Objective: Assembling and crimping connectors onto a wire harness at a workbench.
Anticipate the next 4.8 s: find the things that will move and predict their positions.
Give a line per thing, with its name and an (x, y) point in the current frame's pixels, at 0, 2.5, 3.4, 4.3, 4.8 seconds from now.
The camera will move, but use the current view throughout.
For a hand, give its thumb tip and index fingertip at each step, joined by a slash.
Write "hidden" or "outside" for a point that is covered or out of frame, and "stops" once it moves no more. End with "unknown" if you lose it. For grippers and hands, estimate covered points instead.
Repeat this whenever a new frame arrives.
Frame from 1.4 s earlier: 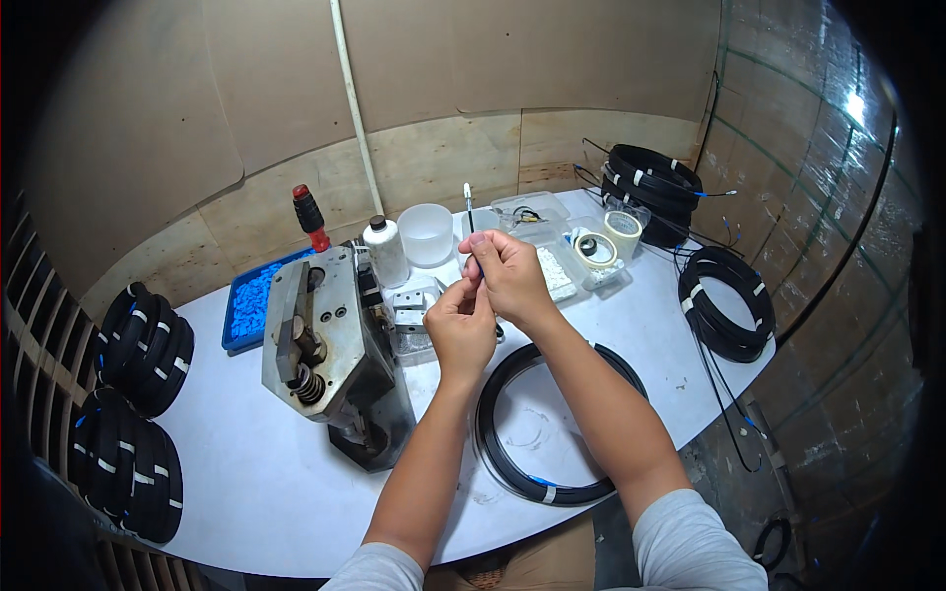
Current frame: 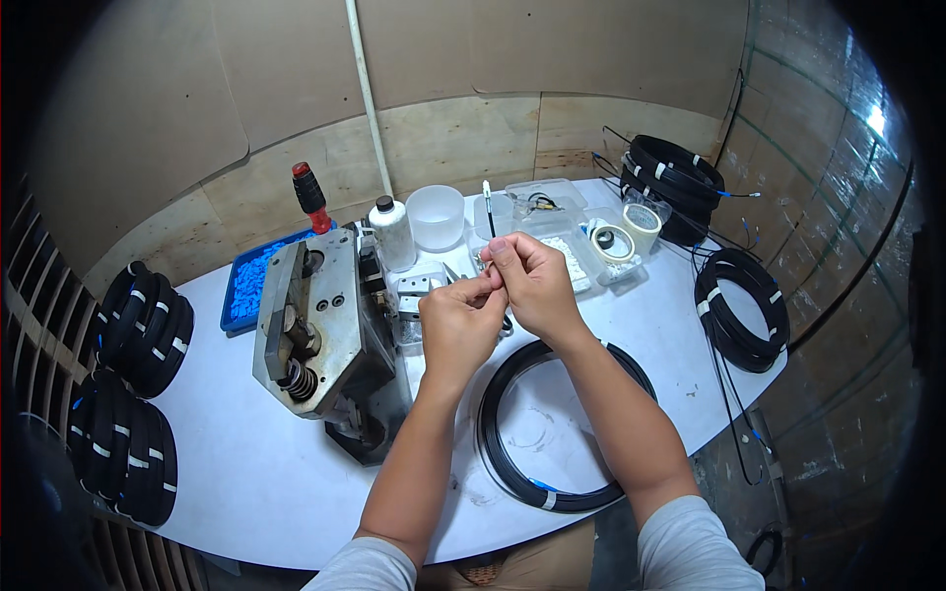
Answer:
right hand: (492, 241)/(484, 261) (498, 244)/(483, 260) (503, 245)/(505, 262) (499, 248)/(503, 270) (498, 247)/(502, 270)

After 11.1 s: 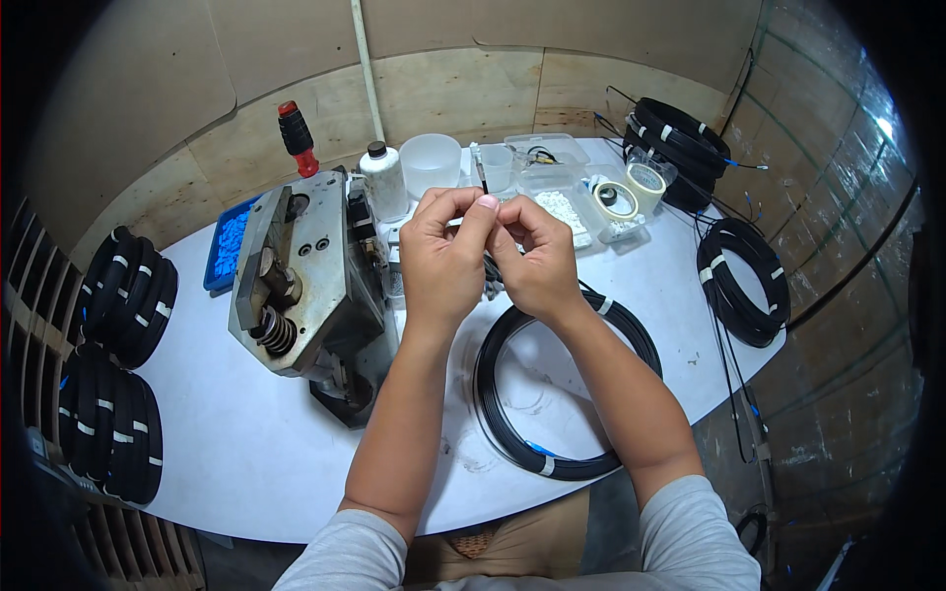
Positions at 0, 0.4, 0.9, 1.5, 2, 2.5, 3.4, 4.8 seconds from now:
black cable end with white connector tip: (483, 183) (473, 208) (459, 222) (455, 226) (450, 228) (460, 224) (454, 226) (480, 197)
left hand: (487, 199)/(489, 202) (430, 185)/(464, 176) (426, 191)/(450, 189) (434, 193)/(451, 194) (430, 192)/(446, 194) (439, 192)/(457, 196) (434, 191)/(454, 195) (482, 204)/(486, 207)
right hand: (482, 226)/(487, 230) (473, 231)/(475, 250) (465, 247)/(472, 265) (459, 255)/(465, 269) (456, 256)/(462, 271) (460, 251)/(464, 268) (455, 255)/(461, 273) (478, 225)/(482, 247)

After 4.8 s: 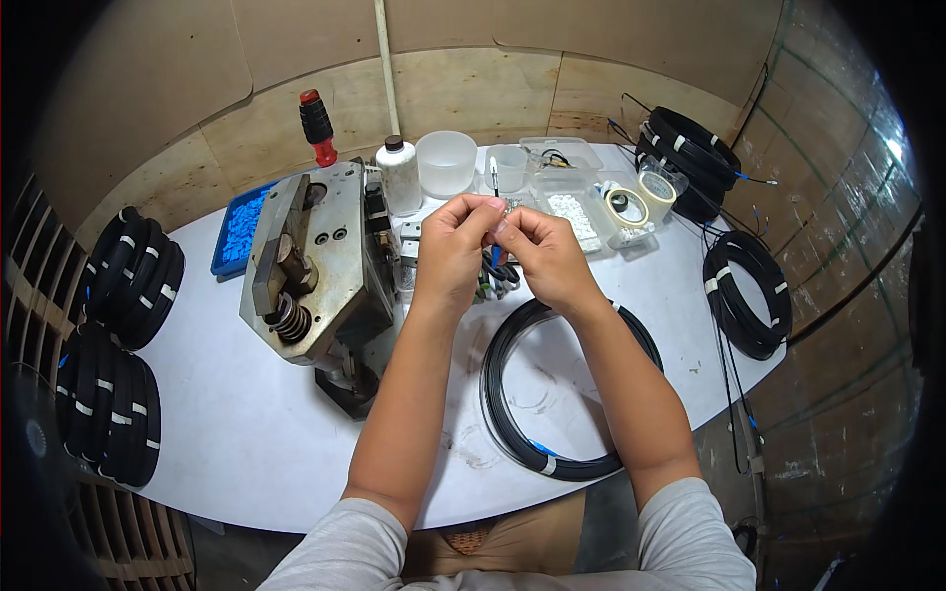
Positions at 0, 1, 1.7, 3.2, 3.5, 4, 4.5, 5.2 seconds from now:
black cable end with white connector tip: (497, 197) (519, 193) (517, 245) hidden hidden hidden (471, 284) (545, 258)
small blue connector housing: hidden hidden hidden hidden hidden (272, 206) (233, 168) (472, 232)
left hand: (499, 203)/(502, 206) (498, 197)/(502, 193) (181, 118)/(204, 115) (285, 223)/(282, 227) (287, 223)/(285, 227) (275, 202)/(272, 201) (220, 167)/(227, 158) (462, 244)/(454, 210)
right hand: (493, 224)/(496, 246) (512, 214)/(508, 231) (504, 267)/(503, 280) (526, 335)/(531, 328) (573, 328)/(559, 316) (486, 313)/(489, 323) (470, 305)/(476, 305) (532, 279)/(527, 284)

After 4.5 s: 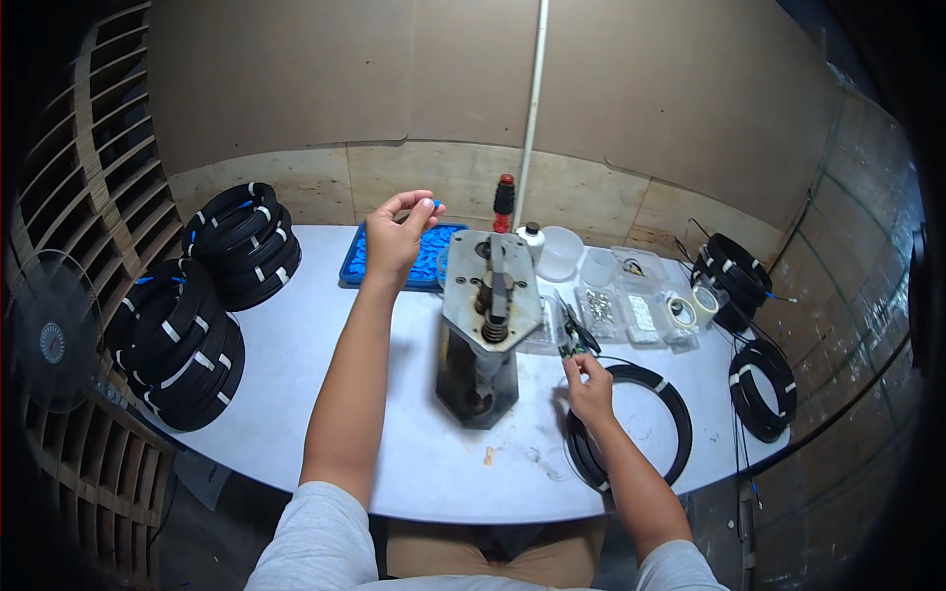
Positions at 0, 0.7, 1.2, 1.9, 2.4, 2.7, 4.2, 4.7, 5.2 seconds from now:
black cable end with white connector tip: (571, 347) (633, 335) (626, 336) (622, 339) stops
small blue connector housing: (438, 205) (620, 305) (618, 310) (620, 313) stops
left hand: (431, 200)/(432, 196) (615, 309)/(612, 290) (613, 309)/(612, 296) (615, 313)/(615, 300) (617, 316)/(617, 303) stops
right hand: (567, 361)/(569, 363) (623, 347)/(617, 351) (621, 350)/(619, 351) (620, 347)/(615, 352) stops

